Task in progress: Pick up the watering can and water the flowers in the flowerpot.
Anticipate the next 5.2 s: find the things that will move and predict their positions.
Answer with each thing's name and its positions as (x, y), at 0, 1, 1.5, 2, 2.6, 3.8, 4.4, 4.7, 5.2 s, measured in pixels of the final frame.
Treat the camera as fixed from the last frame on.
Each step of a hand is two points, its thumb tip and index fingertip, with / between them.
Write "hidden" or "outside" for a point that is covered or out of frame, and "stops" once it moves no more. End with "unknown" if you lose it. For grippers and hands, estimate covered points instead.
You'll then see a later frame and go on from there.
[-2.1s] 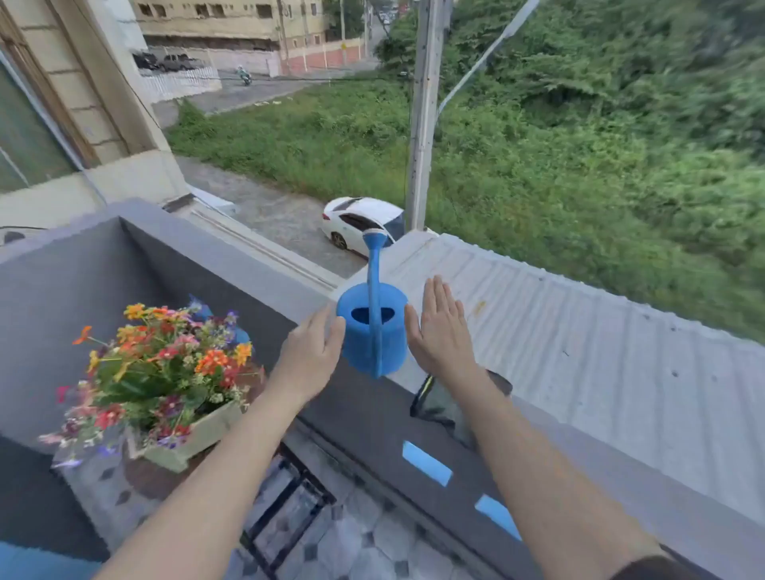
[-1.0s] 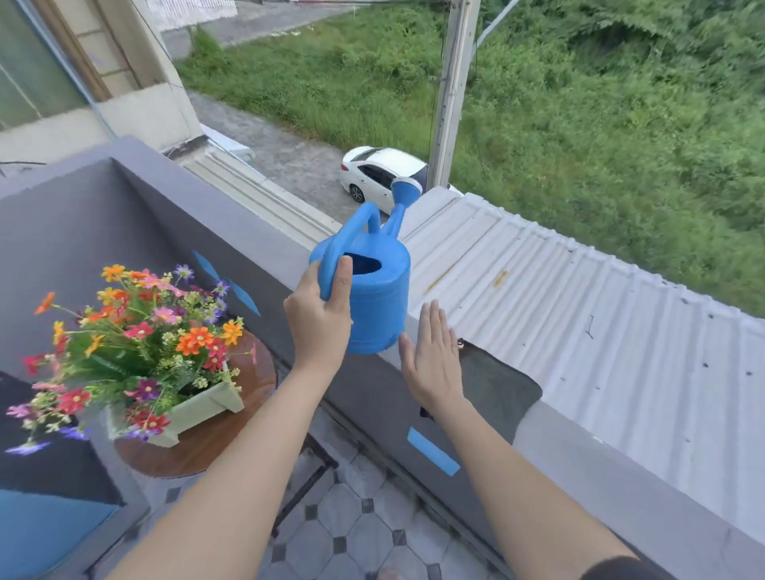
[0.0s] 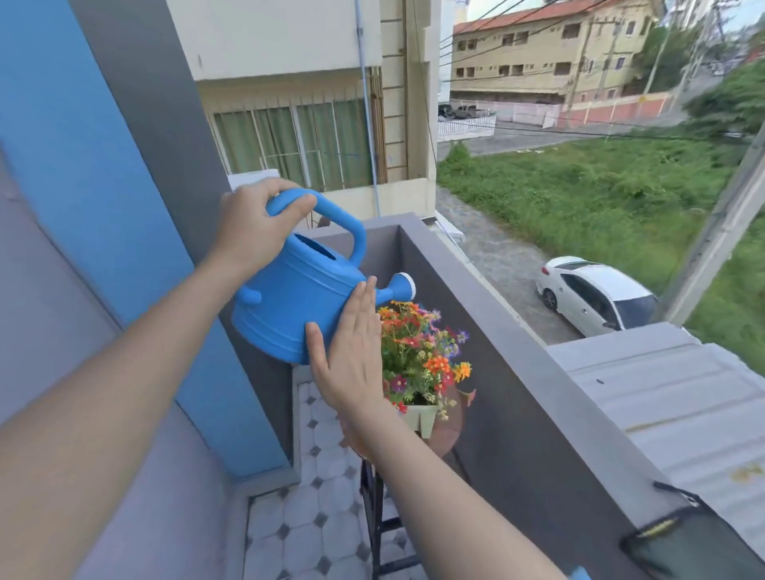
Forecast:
blue watering can: (299, 293) (219, 290) (268, 283) (257, 280) (250, 263) (244, 276) (244, 278) (243, 295) (236, 272)
left hand: (309, 191)/(306, 195) (300, 190)/(295, 194) (341, 185)/(332, 190) (349, 188)/(338, 192) (326, 169)/(314, 173) (314, 167)/(308, 174) (334, 181)/(325, 187) (349, 204)/(341, 206) (333, 176)/(321, 177)
right hand: (309, 322)/(359, 282) (243, 328)/(292, 281) (276, 318)/(341, 275) (265, 318)/(332, 275) (256, 299)/(317, 255) (252, 308)/(326, 271) (249, 308)/(324, 273) (241, 325)/(319, 289) (241, 306)/(322, 270)

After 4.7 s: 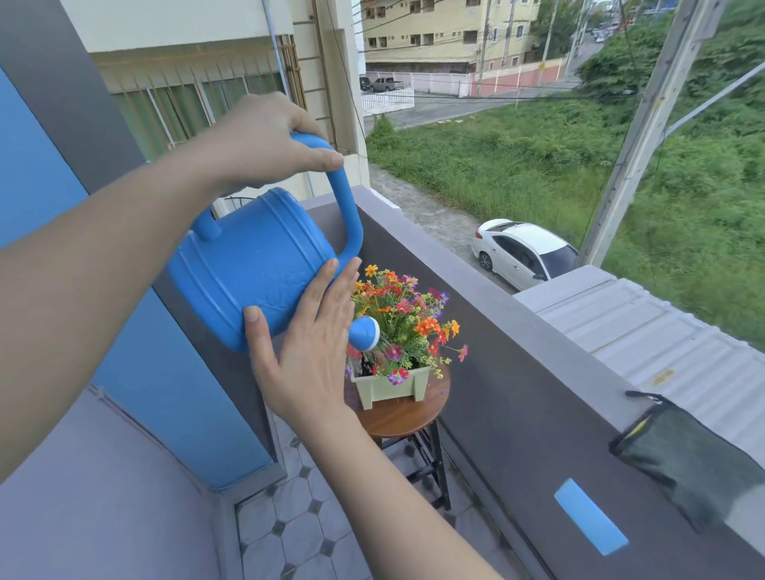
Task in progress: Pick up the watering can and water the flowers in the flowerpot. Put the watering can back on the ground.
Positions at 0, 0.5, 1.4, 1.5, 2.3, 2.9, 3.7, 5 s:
blue watering can: (257, 265) (239, 241) (230, 332) (224, 358) (248, 505) (286, 538) (292, 540) (292, 540)
left hand: (351, 154)/(337, 160) (330, 124)/(310, 129) (166, 254)/(179, 263) (154, 313)/(167, 319) (239, 533)/(246, 552) (282, 557)/(289, 567) (212, 514)/(203, 503) (674, 413)/(646, 392)
right hand: (253, 304)/(331, 253) (241, 285)/(324, 234) (229, 350)/(277, 298) (220, 383)/(266, 329) (265, 523)/(271, 481) (301, 550)/(299, 519) (231, 495)/(238, 459) (714, 433)/(747, 423)

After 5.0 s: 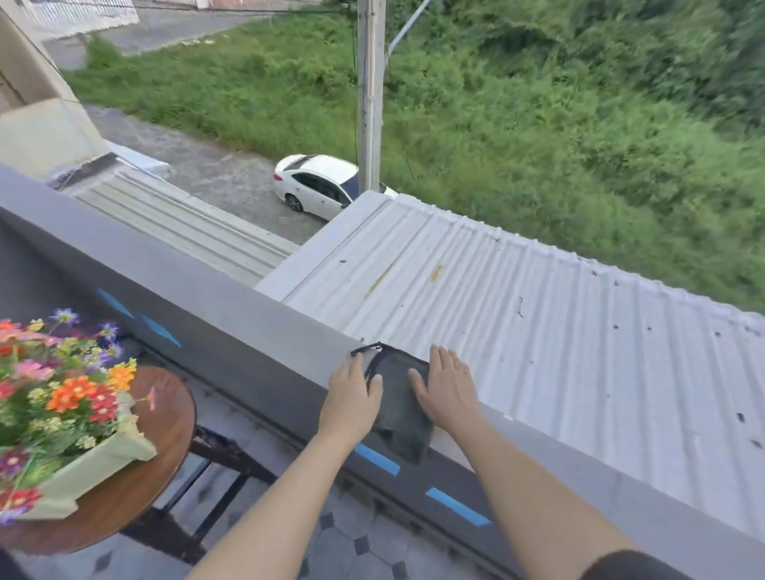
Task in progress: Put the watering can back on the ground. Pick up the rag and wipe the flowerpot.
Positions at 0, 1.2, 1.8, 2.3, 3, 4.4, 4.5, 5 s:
pale green flowerpot with colorful flowers: (54, 437) (54, 437) (54, 437) (58, 440) outside hidden hidden hidden
dark gray and yellow rag: (400, 401) (156, 518) outside (13, 570) outside hidden hidden hidden
left hand: (376, 369)/(359, 353) (165, 494)/(180, 493) outside (59, 496)/(17, 489) outside unknown
right hand: (414, 367)/(437, 342) (186, 453)/(201, 436) (129, 518)/(145, 495) (122, 457)/(134, 430) outside/(16, 396) unknown

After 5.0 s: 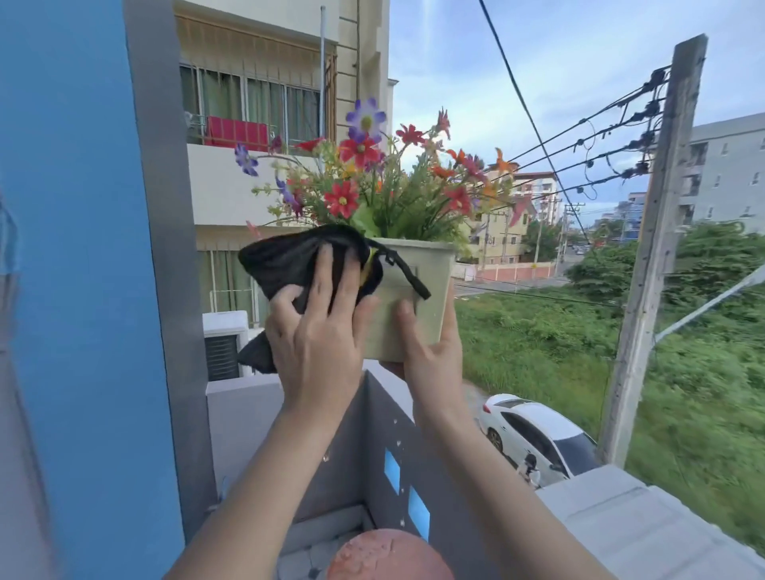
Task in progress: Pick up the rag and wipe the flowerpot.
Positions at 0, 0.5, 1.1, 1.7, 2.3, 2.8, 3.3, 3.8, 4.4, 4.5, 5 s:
pale green flowerpot with colorful flowers: (385, 265) (394, 271) (383, 289) (375, 281) (356, 298) (352, 290) (345, 280) (343, 290) stops
dark gray and yellow rag: (305, 269) (287, 337) (339, 342) (323, 336) (299, 314) (309, 315) (315, 366) (324, 302) (310, 296) (277, 294) (259, 338)
left hand: (356, 293)/(345, 255) (298, 340)/(294, 326) (350, 317)/(315, 294) (322, 317)/(290, 293) (278, 323)/(271, 281) (297, 328)/(311, 287) (321, 382)/(342, 348) (302, 290)/(333, 265) (300, 272)/(313, 261) (271, 274)/(286, 262) (241, 326)/(242, 298)
right hand: (398, 306)/(432, 277) (414, 309)/(451, 283) (409, 325)/(453, 293) (393, 319)/(436, 290) (375, 337)/(422, 301) (379, 332)/(427, 294) (377, 327)/(421, 290) (371, 336)/(411, 299) (371, 332)/(408, 296) stops

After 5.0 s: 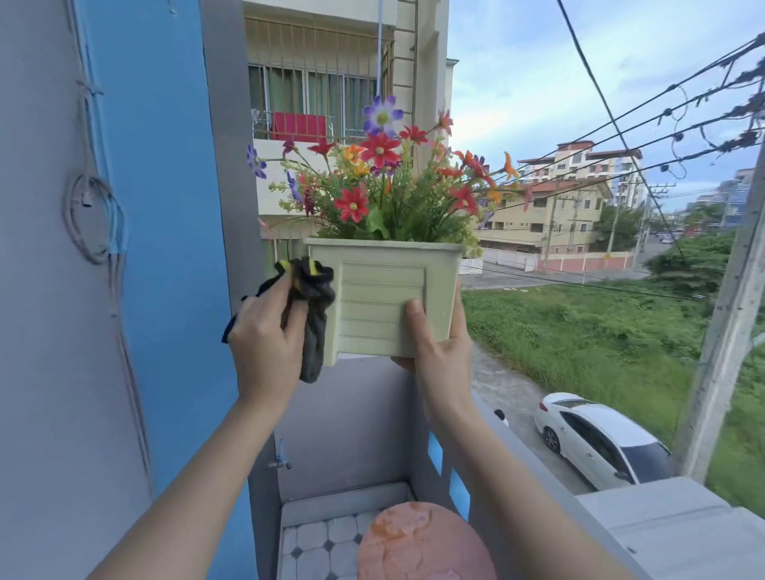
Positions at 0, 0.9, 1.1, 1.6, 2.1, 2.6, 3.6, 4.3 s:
pale green flowerpot with colorful flowers: (385, 265) (385, 273) (385, 267) (400, 267) (408, 270) (393, 264) (391, 267) (415, 250)
dark gray and yellow rag: (305, 305) (327, 299) (335, 341) (323, 309) (327, 298) (318, 321) (343, 311) (362, 333)
left hand: (290, 293)/(292, 271) (324, 304)/(321, 271) (350, 344)/(317, 313) (326, 286)/(342, 329) (325, 290)/(341, 296) (323, 288)/(320, 289) (342, 294)/(288, 245) (351, 318)/(308, 256)
right hand: (405, 301)/(444, 275) (407, 310)/(448, 281) (414, 304)/(449, 278) (424, 305)/(431, 294) (459, 310)/(436, 300) (455, 304)/(432, 304) (403, 314)/(435, 278) (431, 306)/(440, 274)

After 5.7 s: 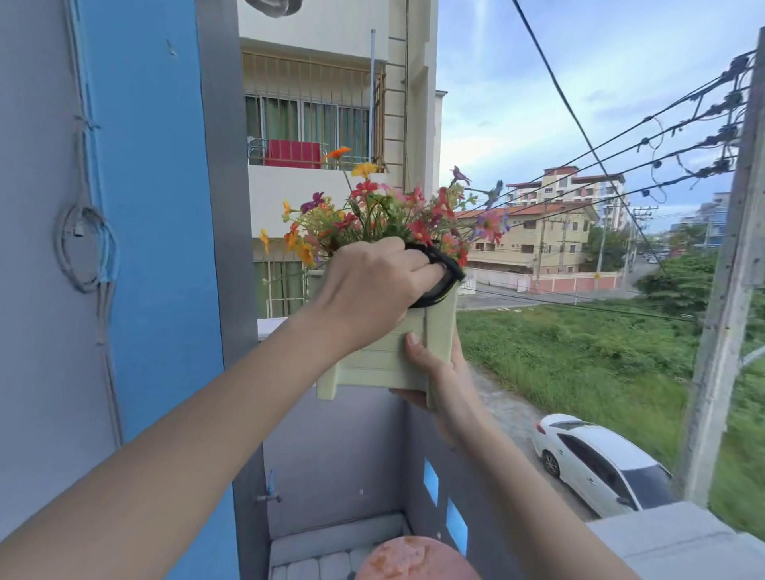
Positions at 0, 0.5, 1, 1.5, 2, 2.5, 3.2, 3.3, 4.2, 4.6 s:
pale green flowerpot with colorful flowers: (385, 293) (381, 289) (400, 283) (414, 273) (418, 276) (414, 294) (411, 304) (410, 298) (385, 282) (391, 304)
dark gray and yellow rag: (438, 273) (438, 271) (364, 314) (359, 390) (350, 371) (345, 365) (331, 345) (325, 349) (331, 344) (338, 355)
left hand: (395, 278)/(422, 276) (405, 271)/(431, 271) (350, 342)/(391, 329) (333, 401)/(367, 392) (316, 373)/(345, 351) (350, 344)/(373, 356) (329, 320)/(345, 328) (330, 317)/(343, 334) (335, 323)/(323, 326) (334, 333)/(319, 337)
right hand: (402, 343)/(424, 307) (396, 340)/(425, 300) (419, 331)/(433, 298) (430, 316)/(446, 290) (435, 320)/(438, 301) (433, 340)/(423, 327) (463, 371)/(423, 349) (469, 370)/(429, 347) (444, 301)/(433, 293) (413, 349)/(413, 328)

